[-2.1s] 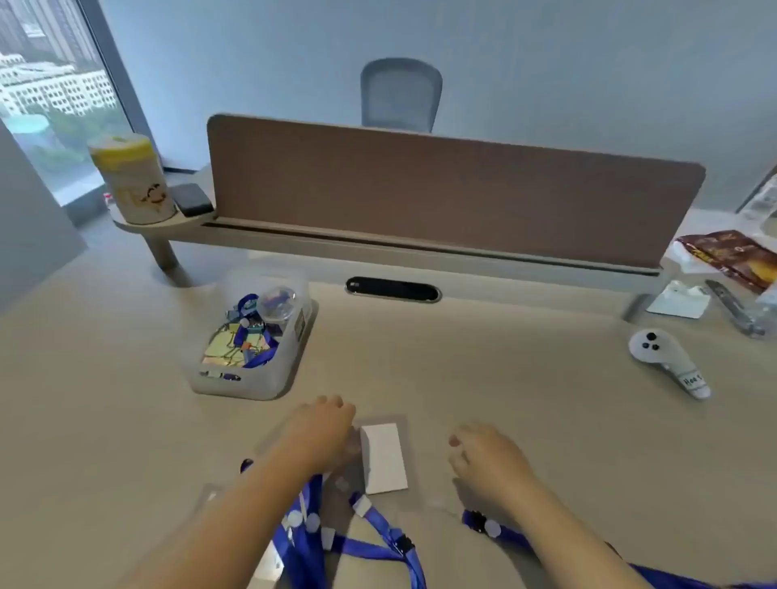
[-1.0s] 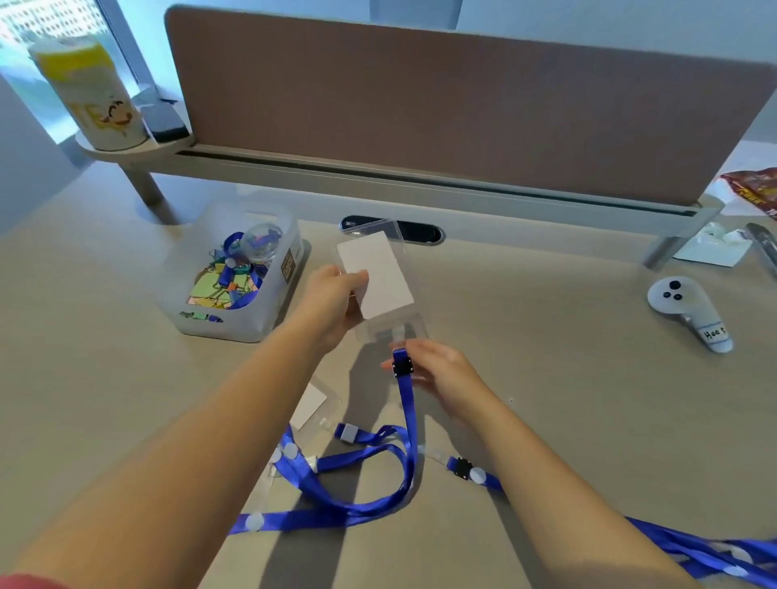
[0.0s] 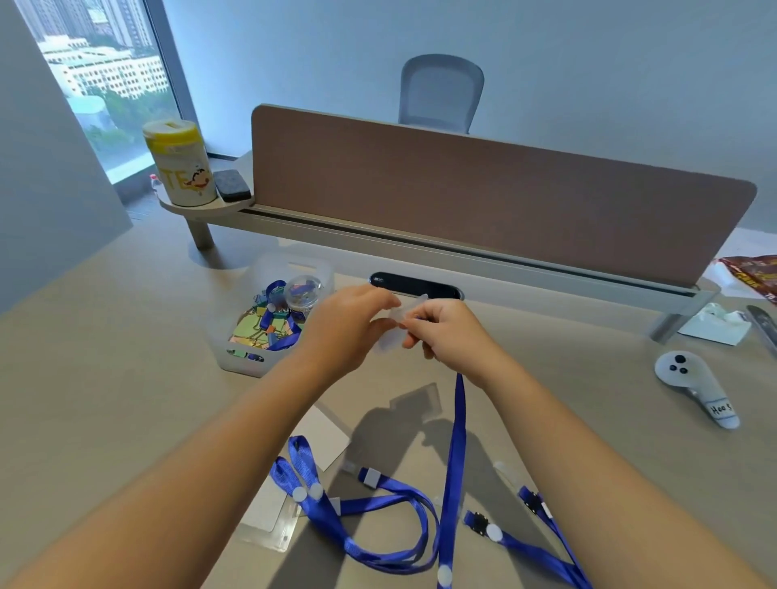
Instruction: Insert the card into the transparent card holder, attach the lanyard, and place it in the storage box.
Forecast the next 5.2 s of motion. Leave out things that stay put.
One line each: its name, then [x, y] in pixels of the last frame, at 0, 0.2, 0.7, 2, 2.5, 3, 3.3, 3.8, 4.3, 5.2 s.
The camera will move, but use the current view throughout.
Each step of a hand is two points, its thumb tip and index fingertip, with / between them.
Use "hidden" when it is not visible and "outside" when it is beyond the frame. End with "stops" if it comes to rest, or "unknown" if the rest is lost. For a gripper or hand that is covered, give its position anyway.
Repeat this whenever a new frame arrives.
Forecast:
clear card holder with white card: [396, 330] [392, 353] [385, 351] [353, 329] [291, 385] [346, 424] [370, 458] [358, 453] [321, 403] [178, 305]
blue lanyard with black buckle: [455, 468] [453, 468] [448, 471] [402, 471] [392, 500] [427, 511] [440, 542] [455, 543] [423, 434] [295, 302]
left hand: [396, 313]/[394, 296] [388, 328]/[385, 314] [382, 332]/[377, 325] [352, 315]/[352, 304] [293, 360]/[297, 347] [347, 406]/[348, 399] [368, 435]/[368, 423] [356, 427]/[356, 415] [325, 379]/[324, 377] [178, 280]/[180, 273]
right hand: [401, 314]/[392, 331] [400, 308]/[394, 327] [399, 309]/[395, 328] [383, 322]/[382, 340] [395, 316]/[383, 293] [442, 395]/[433, 406] [439, 468]/[441, 482] [443, 477]/[447, 473] [419, 367]/[423, 376] [268, 263]/[278, 258]

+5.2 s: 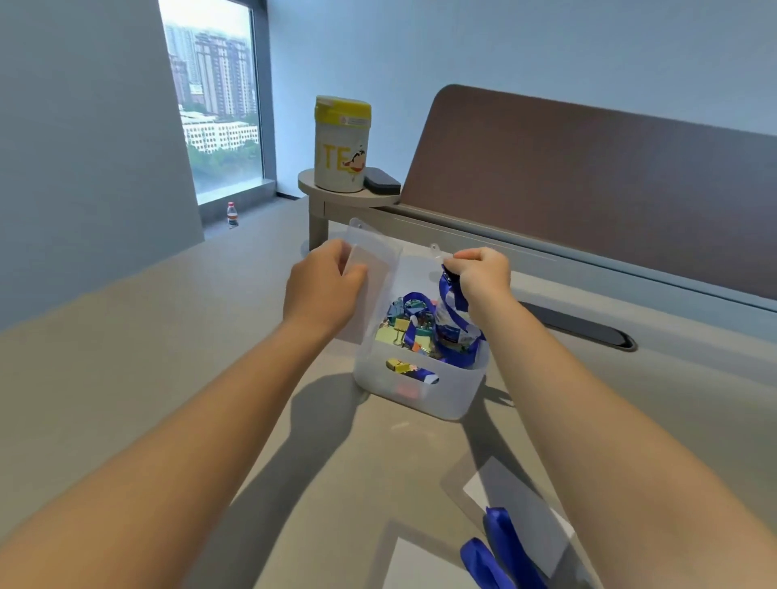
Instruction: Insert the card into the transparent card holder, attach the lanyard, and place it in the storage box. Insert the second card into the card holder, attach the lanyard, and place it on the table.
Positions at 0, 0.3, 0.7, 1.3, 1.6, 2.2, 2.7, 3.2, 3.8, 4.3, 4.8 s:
clear card holder with white card: [369, 279] [361, 278] [360, 279] [586, 406] [720, 569] [770, 573] outside outside [750, 456] outside outside
blue lanyard with black buckle: [453, 316] [423, 279] [449, 308] [444, 315] stops
left hand: [359, 251]/[354, 247] [351, 255]/[346, 251] [348, 260]/[343, 259] [571, 406]/[568, 365] [726, 574]/[730, 515] [764, 564]/[765, 507] outside outside [764, 530]/outside outside outside
right hand: [447, 255]/[452, 254] [440, 239]/[440, 239] [428, 309]/[428, 305] [671, 474]/[655, 447] outside outside outside outside outside outside outside

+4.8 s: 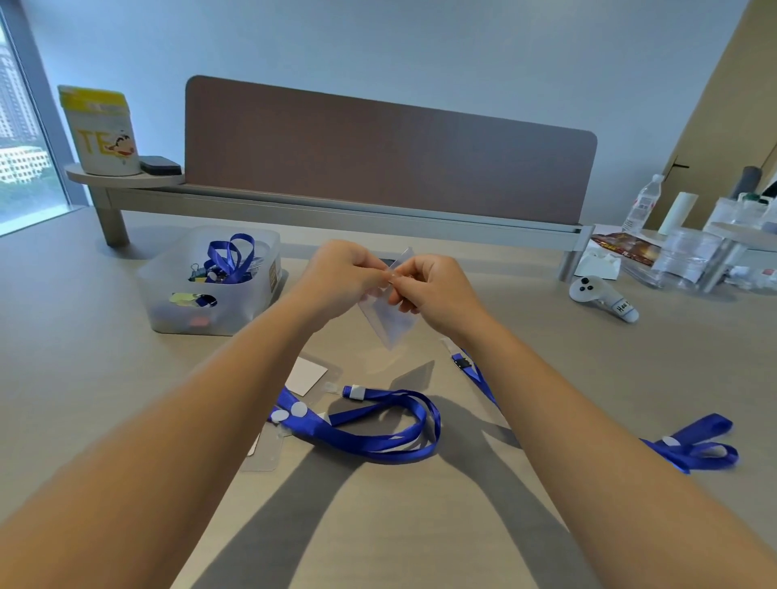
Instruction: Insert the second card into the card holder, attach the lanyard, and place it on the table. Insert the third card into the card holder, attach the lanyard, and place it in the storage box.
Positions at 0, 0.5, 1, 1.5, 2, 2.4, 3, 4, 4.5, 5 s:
clear card holder with white card: [388, 316] [393, 300] [377, 267] [342, 222] [289, 242] [301, 241] [325, 266] [314, 286] stops
blue lanyard with white clasp: [483, 383] [469, 356] [460, 353] [461, 346] [442, 257] [480, 233] [462, 247] [436, 289] stops
clear card holder with white card: [306, 375] [306, 375] [306, 375] [306, 375] [306, 375] [306, 375] [306, 375] [306, 375] [306, 375] [276, 341]
left hand: [390, 266]/[390, 273] [394, 253]/[390, 266] [361, 278]/[365, 282] [359, 231]/[357, 227] [300, 252]/[297, 247] [304, 253]/[307, 255] [334, 270]/[332, 273] [301, 331]/[295, 318] [254, 357]/[248, 346] [262, 317]/[244, 297]
right hand: [390, 272]/[382, 282] [393, 259]/[384, 269] [413, 264]/[404, 268] [419, 268]/[405, 287] [475, 244]/[465, 244] [514, 239]/[505, 231] [497, 253]/[487, 263] [394, 321]/[390, 323] [308, 387]/[333, 380] [317, 330]/[316, 319]

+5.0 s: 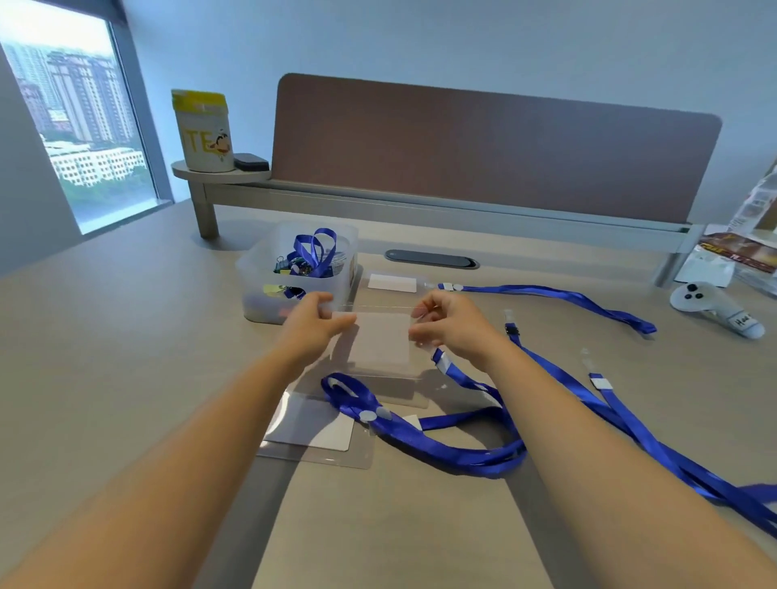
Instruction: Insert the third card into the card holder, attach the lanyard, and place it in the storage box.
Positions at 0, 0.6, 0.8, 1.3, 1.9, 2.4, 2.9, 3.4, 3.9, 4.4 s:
clear card holder with white card: [379, 339] [368, 321] [375, 324] [406, 337] [394, 330] [407, 324] [395, 347] [397, 342] [396, 320] [411, 284]
blue lanyard with white clasp: [480, 458] [512, 423] [516, 419] [510, 412] [517, 406] [506, 408] [502, 409] [493, 407] [485, 401] [482, 391]
left hand: [353, 312]/[334, 291] [335, 304]/[317, 289] [343, 322]/[317, 304] [428, 309]/[416, 277] [387, 264]/[381, 256] [431, 286]/[420, 268] [419, 287]/[410, 290] [416, 271]/[408, 268] [395, 258]/[400, 261] [401, 275]/[402, 275]
right hand: [409, 329]/[409, 318] [427, 316]/[422, 298] [430, 308]/[426, 296] [424, 291]/[419, 281] [435, 283]/[428, 288] [430, 279]/[429, 300] [422, 282]/[415, 297] [416, 282]/[409, 294] [415, 269]/[405, 278] [426, 257]/[427, 267]

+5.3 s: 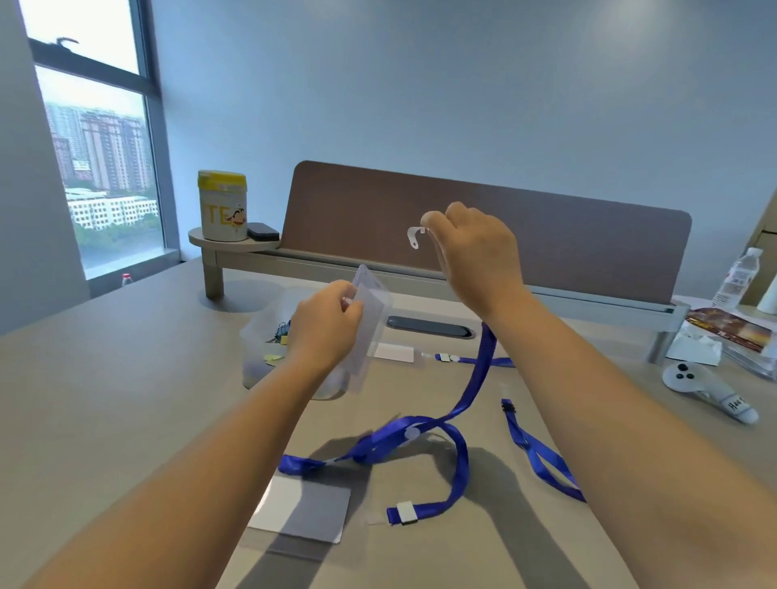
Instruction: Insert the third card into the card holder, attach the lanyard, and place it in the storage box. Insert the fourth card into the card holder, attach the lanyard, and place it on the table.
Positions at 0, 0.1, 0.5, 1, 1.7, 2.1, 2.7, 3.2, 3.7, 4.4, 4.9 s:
clear card holder with white card: [368, 322] [363, 331] [352, 382] [332, 382] [229, 313] [225, 314] [371, 330] [497, 389] [497, 381] [497, 412] [493, 376]
blue lanyard with white clasp: [467, 398] [459, 401] [413, 432] [402, 383] [338, 277] [314, 330] [319, 335] stops
blue lanyard with white clasp: outside outside outside outside hidden hidden hidden [692, 567] [713, 545] outside outside
left hand: [353, 288]/[354, 287] [349, 300]/[350, 298] [342, 347]/[339, 344] [324, 348]/[321, 347] [209, 287]/[210, 283] [212, 289]/[215, 289] [350, 322]/[351, 325] [482, 376]/[488, 365] [483, 368]/[482, 374] [483, 363]/[487, 348] [486, 363]/[489, 339]
right hand: [444, 255]/[436, 236] [436, 274]/[426, 256] [432, 401]/[425, 394] [412, 388]/[419, 392] [354, 250]/[351, 255] [325, 335]/[324, 326] [467, 384]/[465, 372] [600, 463]/[620, 489] [596, 429]/[595, 433] [545, 364]/[537, 378] [523, 386]/[527, 402]

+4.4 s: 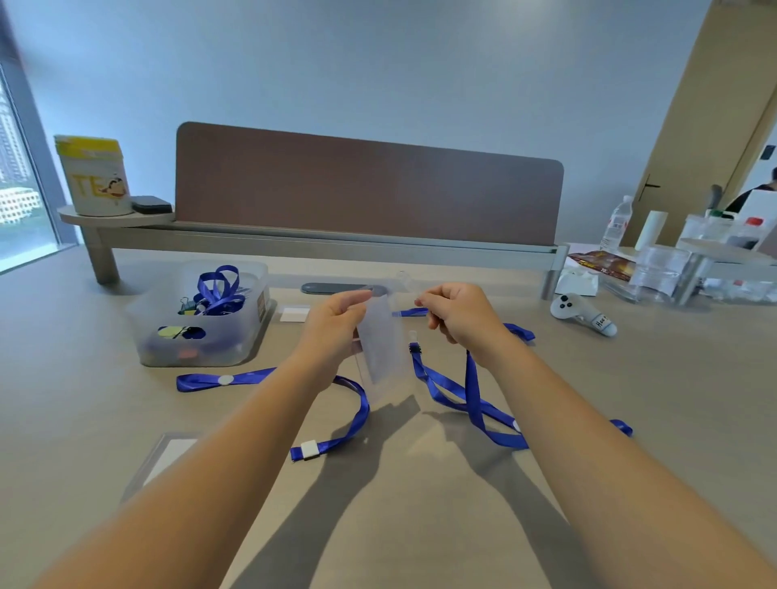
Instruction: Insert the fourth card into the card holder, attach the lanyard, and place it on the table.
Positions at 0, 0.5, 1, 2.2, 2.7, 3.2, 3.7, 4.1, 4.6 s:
clear card holder with white card: [382, 344] [375, 311] [373, 310] [380, 342] [382, 347] [384, 346] [356, 299] [322, 262] [285, 280]
blue lanyard with white clasp: [476, 413] [464, 418] [452, 417] [442, 413] [438, 408] [431, 408] [447, 412] [414, 393] [432, 296]
left hand: [363, 300]/[371, 288] [365, 299]/[371, 280] [360, 297]/[367, 261] [373, 289]/[377, 300] [376, 289]/[378, 301] [371, 293]/[375, 306] [354, 305]/[361, 315] [338, 272]/[339, 272] [302, 291]/[304, 291]
right hand: [420, 295]/[412, 307] [400, 316]/[401, 328] [390, 294]/[380, 308] [372, 296]/[366, 306] [375, 295]/[367, 306] [369, 295]/[364, 307] [377, 318]/[376, 311] [397, 318]/[388, 341] [454, 284]/[435, 287]

